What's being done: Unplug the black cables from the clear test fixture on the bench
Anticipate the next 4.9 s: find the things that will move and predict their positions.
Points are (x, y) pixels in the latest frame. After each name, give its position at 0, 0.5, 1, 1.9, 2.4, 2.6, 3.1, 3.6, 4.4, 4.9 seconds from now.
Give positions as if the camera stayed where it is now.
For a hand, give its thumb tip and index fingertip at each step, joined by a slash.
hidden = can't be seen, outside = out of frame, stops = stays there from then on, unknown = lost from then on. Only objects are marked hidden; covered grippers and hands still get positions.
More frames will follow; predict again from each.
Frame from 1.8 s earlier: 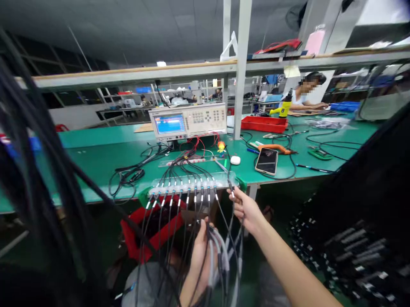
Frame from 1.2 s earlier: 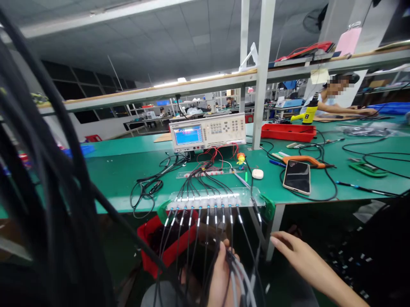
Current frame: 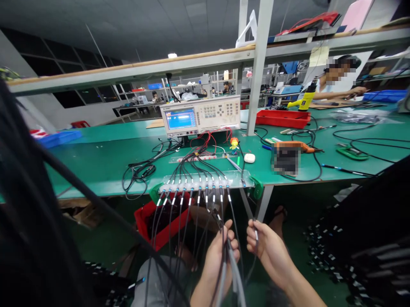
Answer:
black cable with white label: (257, 240) (249, 242) (241, 219) (250, 211) (249, 209) (249, 210) (249, 211) hidden hidden hidden
left hand: (223, 228)/(231, 223) (231, 227)/(239, 226) (233, 224)/(239, 222) (222, 220)/(228, 214) (222, 223)/(225, 216) (221, 224)/(224, 219) (222, 223)/(225, 219) (236, 224)/(238, 224) (226, 222)/(235, 219) (225, 223)/(233, 219)
right hand: (251, 219)/(250, 225) (247, 211)/(245, 215) (239, 198)/(235, 201) (245, 187)/(242, 190) (246, 188)/(239, 190) (245, 187)/(239, 190) (244, 189)/(240, 194) (242, 202)/(240, 198) (246, 190)/(242, 193) (246, 187)/(242, 190)

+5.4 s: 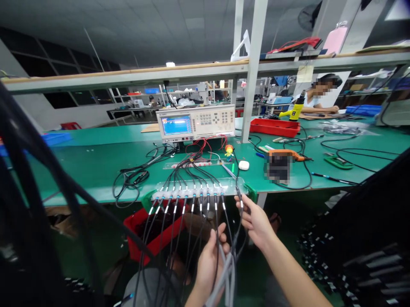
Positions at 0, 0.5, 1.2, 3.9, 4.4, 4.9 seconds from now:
bundle of black cables with grey sleeves: (224, 258) (225, 260) (234, 265) hidden hidden hidden
black cable with white label: hidden hidden (235, 224) (243, 218) hidden hidden
bunch of black cables with blue plugs: (156, 218) (156, 218) (156, 218) (156, 218) (146, 230) (130, 249)
bunch of black cables with blue plugs: (217, 216) (217, 216) (217, 216) (217, 216) (217, 216) (220, 225)
left hand: (213, 230)/(223, 225) (218, 232)/(219, 225) (238, 240)/(241, 238) unknown
right hand: (240, 193)/(237, 199) (238, 193)/(235, 199) (238, 210)/(234, 210) (238, 197)/(234, 202) (230, 218)/(229, 228) (218, 212)/(213, 224)

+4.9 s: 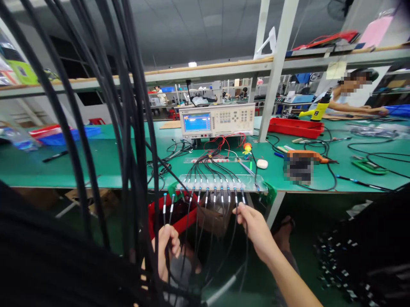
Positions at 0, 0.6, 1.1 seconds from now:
bunch of black cables with blue plugs: (168, 223) (188, 214) (186, 227)
bunch of black cables with blue plugs: (241, 215) (232, 213) (226, 215)
left hand: (174, 223)/(173, 239) (196, 209)/(193, 219) (196, 232)/(195, 231)
right hand: (242, 201)/(235, 213) (229, 212)/(228, 227) (225, 208)/(220, 220)

